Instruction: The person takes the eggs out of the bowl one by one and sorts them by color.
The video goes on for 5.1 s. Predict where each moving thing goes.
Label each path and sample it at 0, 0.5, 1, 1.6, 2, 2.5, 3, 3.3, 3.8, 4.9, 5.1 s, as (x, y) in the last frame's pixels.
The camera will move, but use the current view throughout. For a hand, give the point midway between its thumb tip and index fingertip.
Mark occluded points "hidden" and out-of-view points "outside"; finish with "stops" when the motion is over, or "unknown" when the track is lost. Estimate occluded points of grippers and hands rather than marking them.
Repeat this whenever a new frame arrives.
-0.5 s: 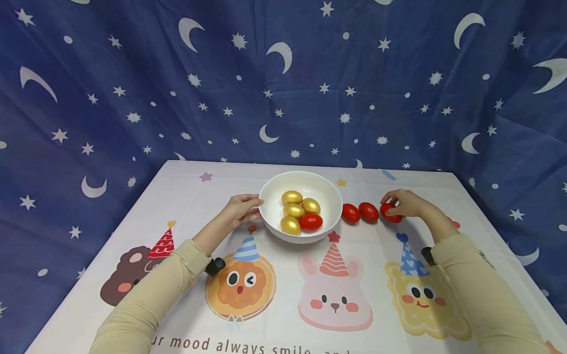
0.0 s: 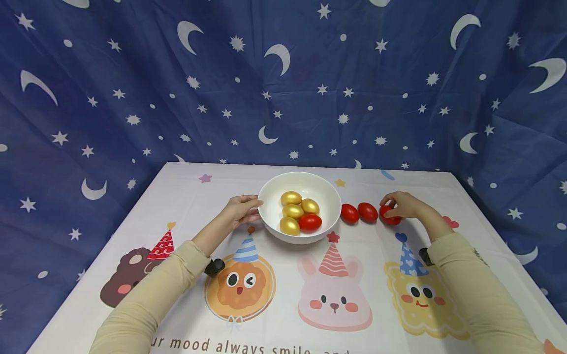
right hand: (382, 211) (381, 211) (382, 210) (384, 207) (379, 205) (369, 204) (355, 204) (348, 205) (333, 208) (315, 210) (311, 211)

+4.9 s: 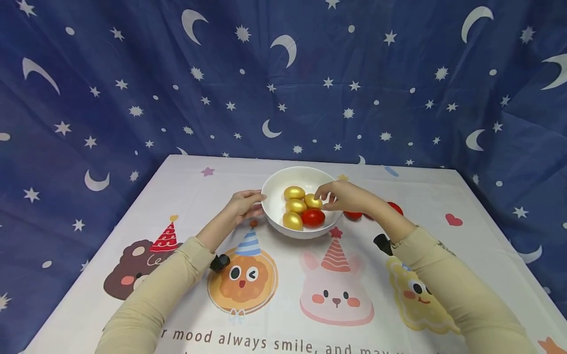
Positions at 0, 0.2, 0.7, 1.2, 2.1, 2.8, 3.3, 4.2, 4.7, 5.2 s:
red egg: (313, 217) (313, 217) (313, 217) (313, 217) (316, 222) (319, 221) (319, 218) (326, 214) (338, 212) (352, 212)
right hand: (319, 206) (315, 207) (310, 211) (308, 213) (310, 225) (311, 223) (312, 221) (317, 217) (329, 215) (343, 215)

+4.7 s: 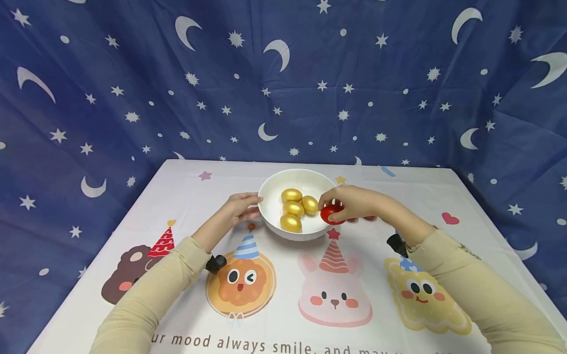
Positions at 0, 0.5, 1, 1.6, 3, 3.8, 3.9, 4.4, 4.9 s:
red egg: (333, 213) (347, 213) (370, 214) (394, 218) (420, 213) (414, 211) stops
right hand: (325, 217) (338, 216) (358, 215) (384, 218) (409, 210) (405, 206) stops

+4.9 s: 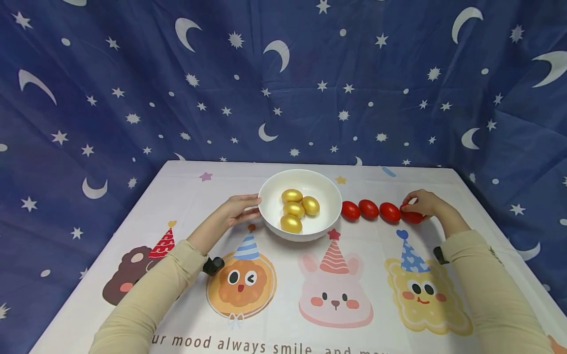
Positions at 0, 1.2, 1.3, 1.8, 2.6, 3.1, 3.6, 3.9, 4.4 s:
right hand: (403, 207) (399, 206) (400, 204) (399, 197) (371, 186) (352, 182) (326, 179) (311, 180) (296, 180)

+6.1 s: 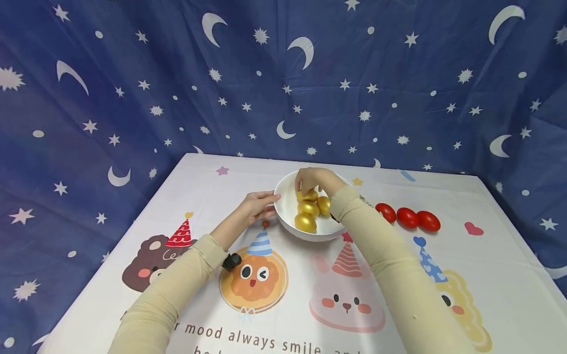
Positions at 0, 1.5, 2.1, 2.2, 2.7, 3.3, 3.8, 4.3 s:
gold egg: (307, 195) (313, 196) (327, 197) (330, 199) (345, 208) (367, 222) (378, 230) (378, 235)
right hand: (299, 195) (305, 195) (318, 195) (320, 196) (336, 206) (357, 218) (368, 226) (368, 231)

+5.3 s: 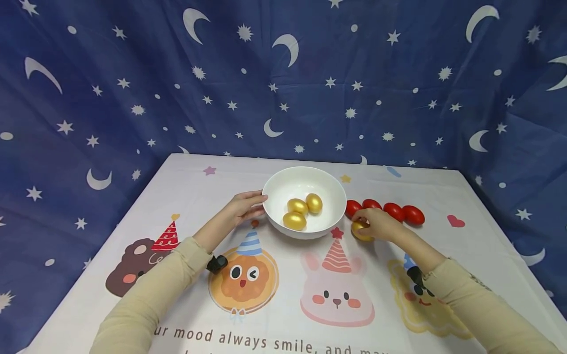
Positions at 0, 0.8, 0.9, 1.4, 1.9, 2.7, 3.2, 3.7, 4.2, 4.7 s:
right hand: (353, 228) (358, 220) (357, 219) (349, 207) (334, 201) (312, 191) (308, 183) (302, 182) (303, 187) (306, 195)

